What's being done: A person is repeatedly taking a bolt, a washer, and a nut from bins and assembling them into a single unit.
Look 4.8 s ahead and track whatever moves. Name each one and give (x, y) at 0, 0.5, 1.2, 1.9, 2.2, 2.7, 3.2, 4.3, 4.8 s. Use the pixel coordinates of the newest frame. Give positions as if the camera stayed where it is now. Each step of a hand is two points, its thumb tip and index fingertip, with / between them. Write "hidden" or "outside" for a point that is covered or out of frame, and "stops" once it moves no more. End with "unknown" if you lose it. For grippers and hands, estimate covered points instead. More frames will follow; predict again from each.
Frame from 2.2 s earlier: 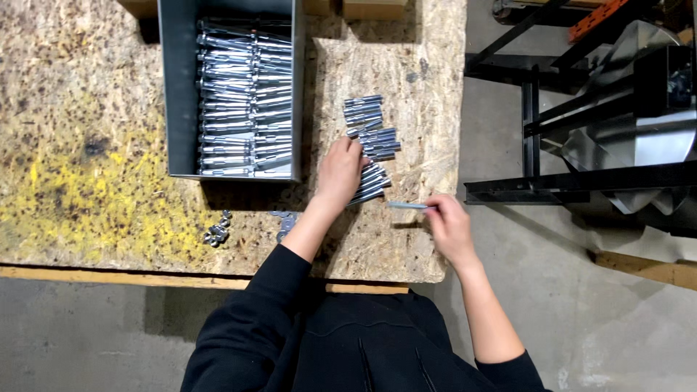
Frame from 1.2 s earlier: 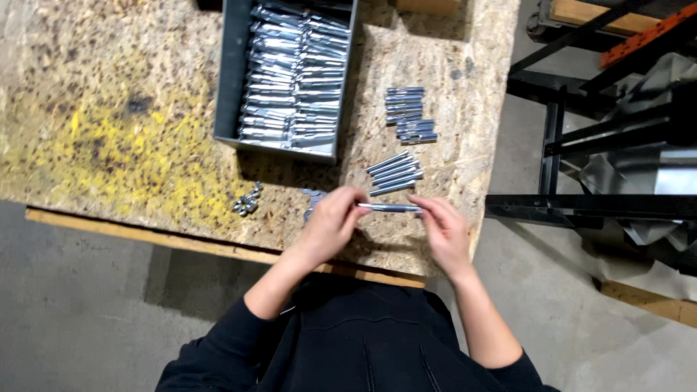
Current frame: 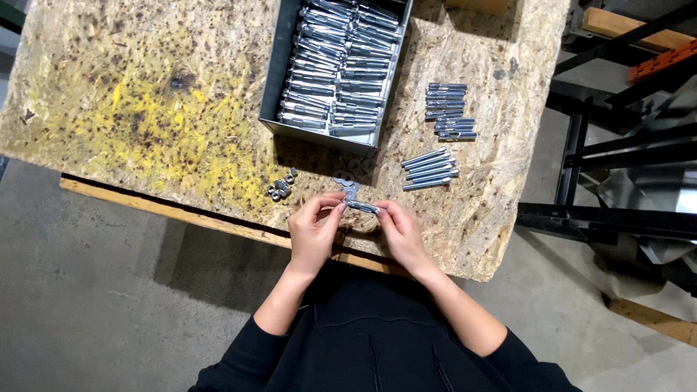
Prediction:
long silver bolt: (365, 207) (349, 201) (360, 193) (363, 192) (363, 190) (366, 191) (365, 193) (357, 199) (346, 198)
slotted metal sleeve: (365, 207) (351, 201) (362, 193) (366, 192) (365, 190) (367, 191) (367, 193) (359, 199) (348, 199)
flat metal washer: (346, 201) (338, 198) (348, 190) (351, 190) (351, 188) (353, 190) (353, 191) (344, 197) (332, 195)
small hex nut: hidden hidden (339, 188) (343, 186) (343, 183) (346, 186) (348, 186) (339, 193) (323, 190)
left hand: (344, 204)/(340, 205) (306, 186)/(305, 179) (346, 196)/(340, 186) (336, 181)/(342, 195) (338, 180)/(348, 174) (351, 189)/(347, 180) (347, 188)/(350, 178) (335, 190)/(336, 187) (323, 196)/(329, 181)
right hand: (379, 211)/(371, 208) (368, 205)/(358, 204) (376, 194)/(366, 191) (381, 194)/(371, 191) (380, 194)/(372, 191) (382, 192)/(372, 189) (382, 194)/(372, 193) (373, 198)/(361, 198) (364, 200)/(353, 198)

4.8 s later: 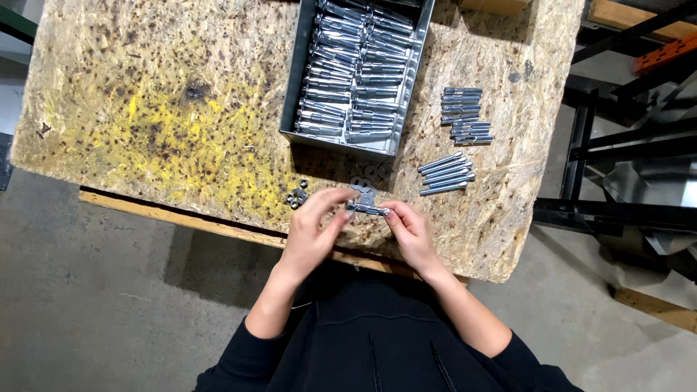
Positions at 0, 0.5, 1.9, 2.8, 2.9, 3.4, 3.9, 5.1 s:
long silver bolt: (369, 209) (344, 206) (329, 86) (333, 59) (335, 60) (337, 59) hidden hidden
slotted metal sleeve: (371, 210) (346, 207) (331, 88) hidden hidden hidden hidden hidden
flat metal washer: (355, 206) (330, 204) (321, 84) (327, 58) (329, 59) (332, 57) hidden hidden
small hex nut: (351, 205) (326, 202) (317, 83) (324, 58) (326, 58) (329, 57) hidden hidden
left hand: (351, 210)/(356, 196) (324, 205)/(328, 196) (271, 107)/(283, 103) (237, 124)/(246, 128) (238, 126)/(246, 130) (237, 128)/(246, 133) (237, 127)/(245, 134) (313, 191)/(314, 188)
right hand: (388, 211)/(377, 209) (364, 209)/(353, 207) (331, 102)/(324, 91) (341, 69)/(337, 60) (341, 71)/(337, 63) (344, 68)/(342, 62) (337, 93)/(335, 85) (465, 213)/(467, 210)

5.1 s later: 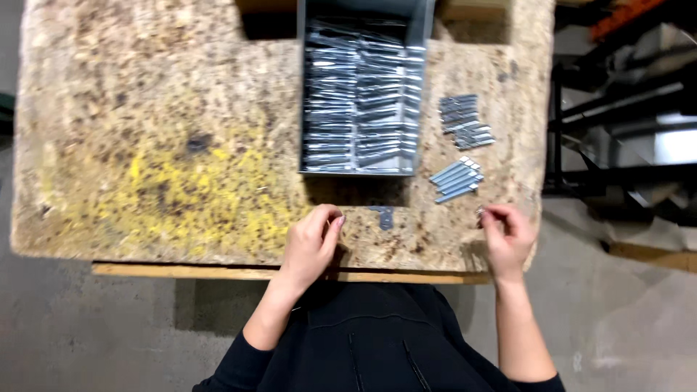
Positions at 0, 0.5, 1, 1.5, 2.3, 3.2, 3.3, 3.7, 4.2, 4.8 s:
long silver bolt: (456, 194) (456, 194) (459, 207) (523, 188) (506, 197) (419, 230) (417, 227) (444, 215) (439, 219) (409, 214)
slotted metal sleeve: hidden hidden hidden hidden (493, 196) (412, 234) (412, 229) (440, 215) (436, 220) (408, 214)
left hand: (341, 220)/(341, 217) (455, 206)/(451, 197) (463, 150)/(461, 144) (455, 146)/(457, 144) (472, 206)/(475, 196) (406, 239)/(403, 229) (401, 235)/(403, 227) (367, 215)/(371, 211) (381, 218)/(376, 204) (371, 210)/(369, 205)
right hand: (484, 212)/(486, 209) (470, 205)/(470, 194) (469, 206)/(470, 199) (534, 198)/(530, 186) (529, 203)/(522, 194) (423, 231)/(416, 221) (422, 228)/(416, 221) (457, 216)/(452, 212) (451, 219)/(446, 215) (425, 219)/(418, 212)

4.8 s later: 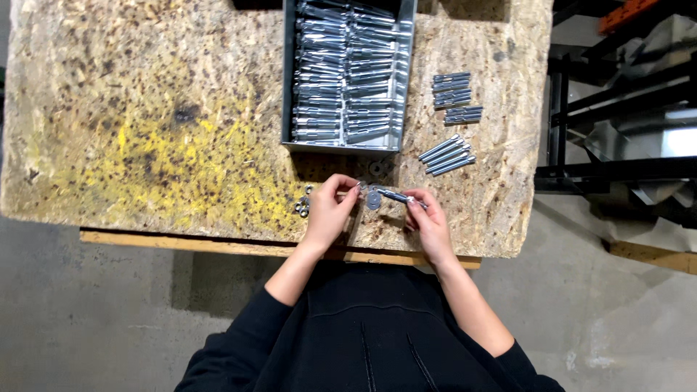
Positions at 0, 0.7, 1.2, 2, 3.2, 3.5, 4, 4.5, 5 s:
long silver bolt: (396, 196) (359, 202) (373, 203) (381, 208) (385, 197) (384, 197) (383, 197) (384, 197) (351, 118)
slotted metal sleeve: (394, 195) (357, 201) (371, 202) (378, 208) (382, 197) (381, 198) (381, 196) (382, 197) (351, 118)
flat metal washer: (363, 188) (345, 200) (359, 200) (362, 205) (366, 194) (363, 194) (364, 193) (365, 194) (340, 118)
small hex nut: hidden hidden (321, 188) (352, 202) (360, 195) (357, 195) (358, 194) (360, 194) (335, 118)
left hand: (357, 190)/(355, 185) (301, 195)/(296, 185) (327, 193)/(320, 188) (350, 200)/(351, 199) (359, 199)/(362, 189) (354, 196)/(356, 194) (361, 195)/(360, 181) (361, 193)/(357, 202) (336, 125)/(331, 134)
right hand: (411, 201)/(404, 193) (371, 204)/(363, 196) (386, 206)/(378, 197) (388, 209)/(382, 198) (396, 197)/(386, 187) (394, 199)/(386, 188) (393, 197)/(385, 187) (393, 198)/(385, 188) (355, 136)/(340, 112)

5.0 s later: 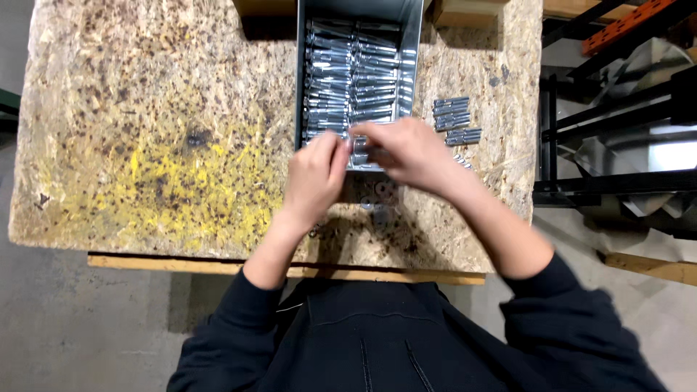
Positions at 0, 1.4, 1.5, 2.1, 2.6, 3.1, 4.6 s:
long silver bolt: (365, 142) (369, 9) (370, 7) (370, 7) (370, 8) (370, 14) hidden
slotted metal sleeve: (365, 142) (371, 12) (371, 11) (372, 10) (372, 11) (371, 16) hidden
flat metal washer: (354, 142) (367, 5) (367, 3) (368, 3) (368, 5) hidden hidden
small hex nut: (350, 142) (365, 2) outside outside (366, 1) hidden hidden
left hand: (351, 148)/(346, 156) (343, 71)/(351, 73) (338, 74)/(352, 75) (343, 68)/(352, 70) (348, 71)/(356, 71) (343, 64)/(348, 60) (350, 216)/(354, 212)
right hand: (368, 158)/(355, 136) (380, 19)/outside (380, 18)/outside (381, 17)/outside (382, 18)/outside (389, 17)/outside (470, 206)/(466, 200)

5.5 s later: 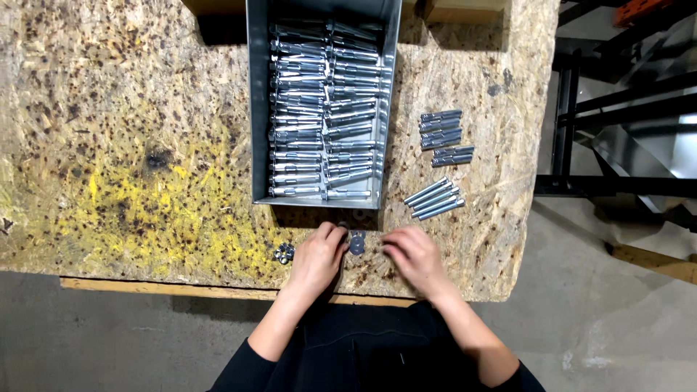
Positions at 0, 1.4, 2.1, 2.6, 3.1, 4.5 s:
long silver bolt: (441, 210) (498, 190) (453, 228) (408, 241) (393, 248) (346, 243)
slotted metal sleeve: hidden (454, 168) (423, 234) (406, 244) (389, 253) (341, 248)
flat metal washer: hidden hidden hidden hidden (339, 230) (327, 246)
left hand: (346, 248)/(346, 234) (443, 175)/(436, 168) (415, 237)/(413, 227) (355, 246)/(349, 230) (342, 233)/(333, 222) (298, 243)/(289, 236)
right hand: (383, 247)/(381, 243) (509, 194)/(508, 189) (476, 229)/(467, 220) (423, 245)/(411, 238) (405, 252)/(394, 245) (356, 250)/(346, 242)

